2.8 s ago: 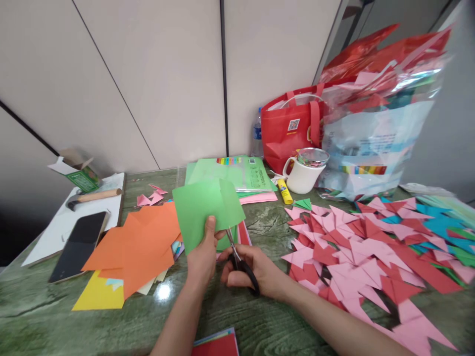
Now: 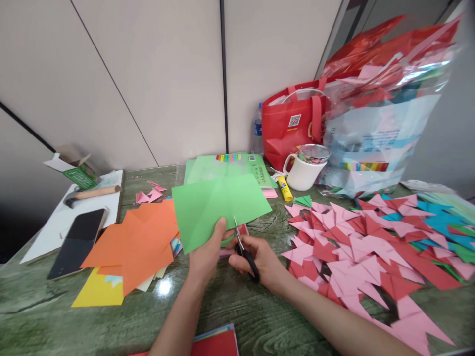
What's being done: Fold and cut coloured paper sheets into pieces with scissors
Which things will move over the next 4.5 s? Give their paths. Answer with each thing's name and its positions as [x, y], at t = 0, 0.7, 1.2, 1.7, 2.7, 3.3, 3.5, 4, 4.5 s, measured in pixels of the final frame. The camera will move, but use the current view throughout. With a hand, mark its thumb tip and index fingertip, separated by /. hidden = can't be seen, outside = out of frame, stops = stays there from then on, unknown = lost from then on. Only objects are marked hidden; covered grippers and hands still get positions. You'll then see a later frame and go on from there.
green paper sheet: [220, 210] [219, 209] [225, 212] [224, 212] [225, 213] [232, 213] stops
left hand: [225, 218]/[221, 215] [225, 219]/[221, 214] [226, 222]/[218, 216] [226, 222]/[218, 215] [229, 224]/[227, 222] [233, 226]/[225, 217] [233, 226]/[225, 216] [234, 227]/[231, 222] [234, 228]/[233, 228]
right hand: [229, 263]/[230, 253] [226, 258]/[231, 255] [230, 263]/[230, 246] [229, 259]/[230, 245] [230, 253]/[231, 245] [232, 251]/[236, 246] [231, 251]/[240, 249] [232, 250]/[246, 251] [233, 251]/[246, 251]

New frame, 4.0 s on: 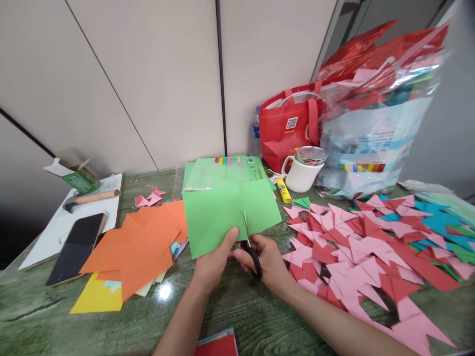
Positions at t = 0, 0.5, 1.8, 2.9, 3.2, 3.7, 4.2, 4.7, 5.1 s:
black-handled scissors: [249, 247] [249, 247] [251, 246] [248, 251] [253, 234] [256, 229] [258, 245] [257, 246] [255, 248]
green paper sheet: [230, 216] [228, 217] [227, 217] [204, 218] [205, 218] [210, 224] [210, 222] [172, 218] [147, 246]
small green paper piece: hidden hidden hidden [268, 215] [268, 215] [262, 217] [229, 220] [173, 214] [142, 242]
left hand: [232, 230]/[230, 225] [233, 231]/[233, 231] [234, 231]/[228, 224] [225, 225]/[222, 218] [223, 227]/[217, 216] [230, 231]/[223, 217] [244, 242]/[248, 248] [191, 213]/[194, 209] [188, 213]/[191, 212]
right hand: [231, 253]/[245, 254] [232, 254]/[245, 254] [233, 253]/[241, 248] [234, 252]/[239, 241] [263, 239]/[253, 227] [264, 236]/[257, 224] [245, 242]/[247, 233] [244, 244]/[247, 238] [243, 244]/[247, 240]

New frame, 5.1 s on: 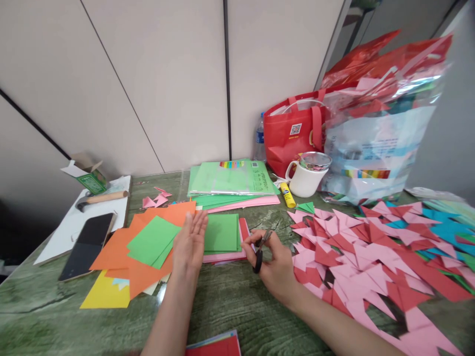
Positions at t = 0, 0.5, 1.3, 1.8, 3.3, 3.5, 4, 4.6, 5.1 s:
black-handled scissors: [260, 250] [265, 238] [272, 230] [273, 231] hidden [269, 240] [274, 230] [274, 231] [242, 262]
green paper sheet: [220, 232] [222, 231] [228, 221] [244, 227] [266, 230] [261, 223] [217, 216] [209, 215] [206, 210]
left hand: [194, 214]/[197, 214] [239, 254]/[226, 217] [209, 217]/[216, 223] [235, 227]/[247, 221] [268, 264]/[269, 260] [257, 249]/[260, 247] [224, 222]/[214, 214] [210, 217]/[208, 211] [207, 213]/[216, 205]
right hand: [248, 246]/[251, 242] [254, 236]/[258, 231] [252, 233]/[265, 224] [256, 229]/[263, 221] [265, 232]/[264, 228] [260, 231]/[263, 227] [256, 228]/[264, 217] [256, 228]/[266, 218] [233, 281]/[232, 258]

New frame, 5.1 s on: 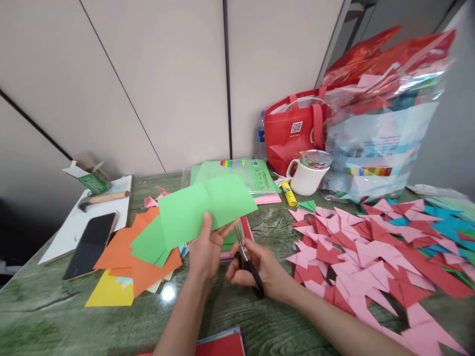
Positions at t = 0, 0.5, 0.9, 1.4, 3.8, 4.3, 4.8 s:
green paper sheet: [208, 209] [213, 210] [216, 212] [221, 214] hidden hidden hidden
right hand: [235, 278]/[234, 256] [226, 286]/[227, 270] [226, 273]/[228, 261] [230, 273]/[230, 259] [227, 271]/[232, 262] [226, 274]/[232, 263] [226, 271]/[231, 259]

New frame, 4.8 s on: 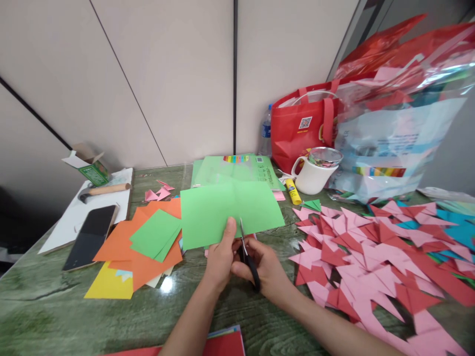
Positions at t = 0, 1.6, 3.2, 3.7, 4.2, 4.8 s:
black-handled scissors: [246, 255] [248, 253] [254, 252] [256, 250] stops
right hand: [229, 269]/[234, 257] [231, 259]/[238, 254] [234, 256]/[243, 254] [236, 255]/[242, 246] stops

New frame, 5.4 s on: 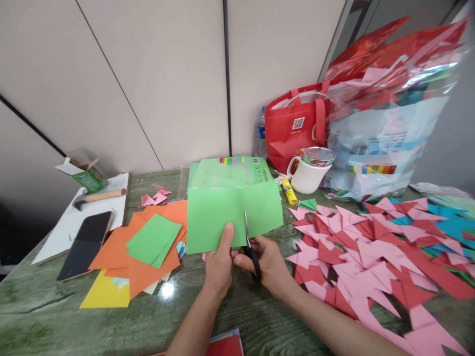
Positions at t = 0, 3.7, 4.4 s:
black-handled scissors: [249, 249] [263, 236] [240, 257]
green paper sheet: [234, 217] [216, 207] [209, 203]
left hand: [231, 227]/[228, 222] [216, 216]/[212, 207] [213, 212]/[211, 202]
right hand: [232, 262]/[238, 251] [247, 232]/[245, 230] [228, 277]/[225, 260]

